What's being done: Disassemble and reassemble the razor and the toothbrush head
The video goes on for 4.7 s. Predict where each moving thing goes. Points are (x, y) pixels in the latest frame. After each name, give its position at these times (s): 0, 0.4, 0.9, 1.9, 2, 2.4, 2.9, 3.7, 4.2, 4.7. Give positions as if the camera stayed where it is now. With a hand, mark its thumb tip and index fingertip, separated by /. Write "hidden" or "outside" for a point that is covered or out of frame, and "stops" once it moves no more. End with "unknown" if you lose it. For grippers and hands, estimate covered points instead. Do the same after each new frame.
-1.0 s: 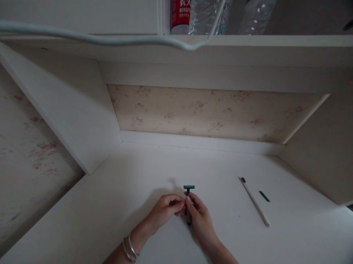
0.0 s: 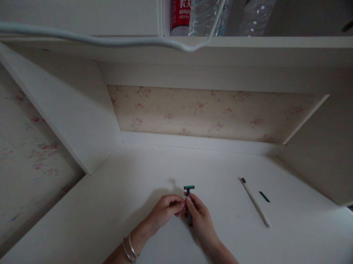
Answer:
razor with green head and grey handle: (189, 203) (230, 189) (242, 195) (243, 198) stops
right hand: (187, 198)/(182, 194) (226, 185)/(225, 183) (241, 191)/(239, 191) (203, 195)/(198, 188) (191, 204)/(184, 194) (189, 206)/(181, 198) (189, 206)/(182, 199) (187, 207)/(183, 213) stops

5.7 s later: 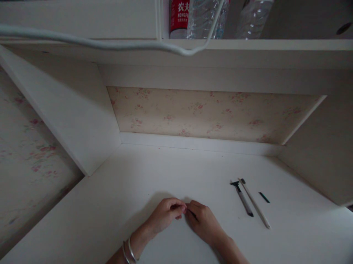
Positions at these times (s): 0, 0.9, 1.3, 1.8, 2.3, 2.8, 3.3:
razor with green head and grey handle: (242, 199) (242, 199) (242, 199) (242, 199) (242, 199) (241, 196) (213, 192)
right hand: (188, 210)/(183, 216) (188, 210)/(183, 216) (188, 209)/(183, 216) (188, 209)/(183, 216) (196, 203)/(191, 204) (240, 196)/(242, 188) (217, 190)/(217, 181)

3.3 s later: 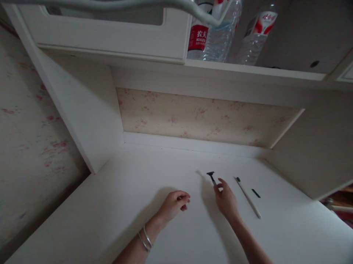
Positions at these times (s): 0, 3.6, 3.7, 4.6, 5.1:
razor with green head and grey handle: (216, 186) (140, 171) stops
white toothbrush with dark bristles: (248, 197) (153, 171) (153, 172) (147, 170) (150, 169)
small dark green razor cover: (256, 193) (249, 190) (240, 187) (150, 172) (151, 171)
left hand: (190, 197)/(191, 199) (149, 179)/(147, 180) (149, 179)/(148, 179) (145, 180)/(146, 177) (152, 178)/(151, 178)
right hand: (217, 187)/(217, 179) (247, 184)/(249, 181) (238, 184)/(239, 181) (152, 171)/(154, 168) (174, 193)/(177, 206)

